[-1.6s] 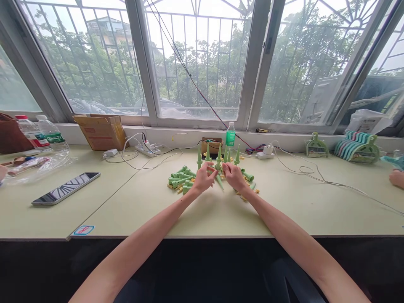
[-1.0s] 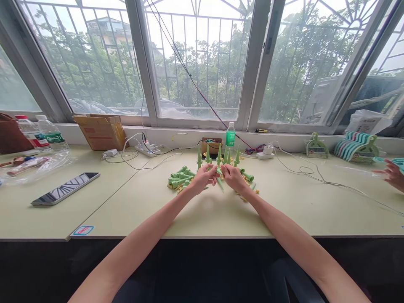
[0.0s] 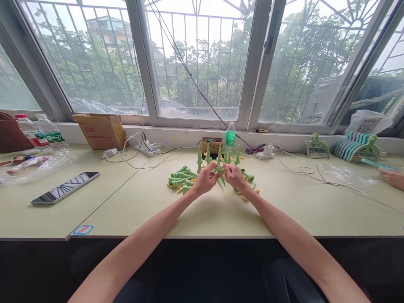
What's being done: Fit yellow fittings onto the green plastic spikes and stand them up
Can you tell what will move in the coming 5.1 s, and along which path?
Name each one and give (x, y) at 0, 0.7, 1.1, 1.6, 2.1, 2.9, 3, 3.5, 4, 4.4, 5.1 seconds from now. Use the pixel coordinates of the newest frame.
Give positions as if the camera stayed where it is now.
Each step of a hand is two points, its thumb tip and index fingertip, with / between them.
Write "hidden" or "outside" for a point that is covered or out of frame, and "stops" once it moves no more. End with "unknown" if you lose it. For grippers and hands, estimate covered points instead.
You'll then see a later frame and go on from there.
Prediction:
left hand: (222, 174)/(219, 169) (213, 160)/(218, 175) (216, 162)/(222, 177) (222, 170)/(221, 171) (222, 174)/(224, 168) (219, 164)/(218, 173) (219, 165)/(218, 173) (221, 169)/(217, 173) (221, 172)/(218, 169) stops

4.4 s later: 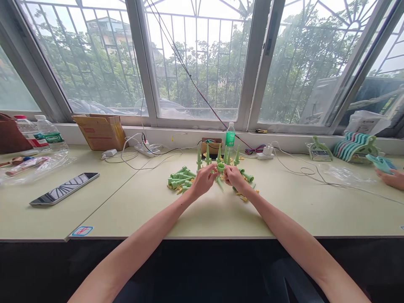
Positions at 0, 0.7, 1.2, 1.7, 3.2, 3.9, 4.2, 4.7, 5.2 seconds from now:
green plastic spike: (220, 168) (220, 172) (220, 173) (221, 174) (217, 174) (215, 176) (213, 177) stops
right hand: (221, 165)/(229, 173) (222, 164)/(229, 173) (222, 164)/(228, 173) (222, 165)/(227, 175) (221, 165)/(226, 176) (221, 166)/(224, 178) (220, 167)/(224, 180) stops

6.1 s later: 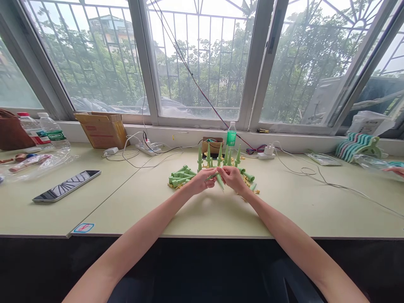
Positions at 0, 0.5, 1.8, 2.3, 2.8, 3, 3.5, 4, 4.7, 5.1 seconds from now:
green plastic spike: (212, 177) (213, 175) (216, 174) (214, 174) (217, 186) stops
left hand: (219, 170)/(219, 173) (218, 169)/(218, 173) (224, 175)/(221, 164) (221, 175)/(215, 167) (224, 181)/(220, 177) (224, 180)/(220, 177) (217, 174)/(216, 175) (203, 180)/(203, 180) (213, 174)/(212, 177) (219, 173)/(219, 175)
right hand: (217, 168)/(225, 180) (217, 168)/(225, 180) (224, 163)/(226, 179) (226, 161)/(227, 174) (226, 164)/(230, 172) (225, 164)/(230, 172) (224, 166)/(229, 174) (224, 167)/(231, 173) (221, 168)/(226, 175) (219, 171)/(220, 177)

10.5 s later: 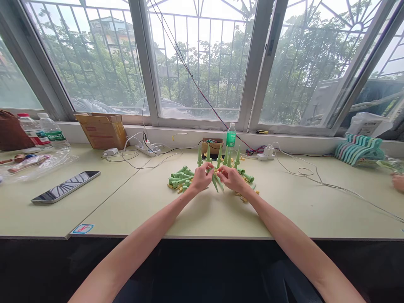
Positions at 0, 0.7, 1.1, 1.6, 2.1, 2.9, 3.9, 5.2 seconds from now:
green plastic spike: (215, 181) (215, 181) (214, 181) (214, 179) (214, 178) (214, 179) (215, 180) (217, 172)
left hand: (214, 170)/(215, 170) (215, 170)/(215, 170) (215, 171)/(216, 171) (218, 178)/(218, 173) (218, 177)/(218, 174) (218, 178)/(219, 174) (219, 179)/(219, 175) (220, 175)/(218, 176)
right hand: (217, 173)/(218, 175) (218, 173)/(220, 178) (219, 173)/(223, 179) (219, 172)/(225, 179) (219, 174)/(221, 178) (219, 174)/(221, 179) (219, 172)/(225, 180) (222, 164)/(230, 176)

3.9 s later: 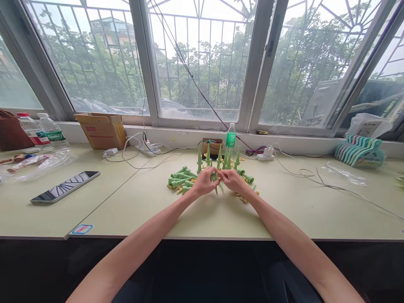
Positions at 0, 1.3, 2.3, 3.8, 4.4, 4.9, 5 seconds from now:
green plastic spike: (215, 180) (217, 172) (201, 155) (210, 163) stops
left hand: (218, 179)/(219, 175) (220, 176)/(218, 177) (208, 157)/(205, 160) (212, 163)/(209, 162) (205, 178)/(204, 183) (203, 188)/(203, 190) (203, 188)/(203, 190)
right hand: (219, 173)/(225, 181) (222, 165)/(230, 177) (210, 178)/(218, 188) (201, 196)/(208, 203) (204, 198)/(209, 205) (205, 194)/(212, 202) (206, 192)/(213, 200)

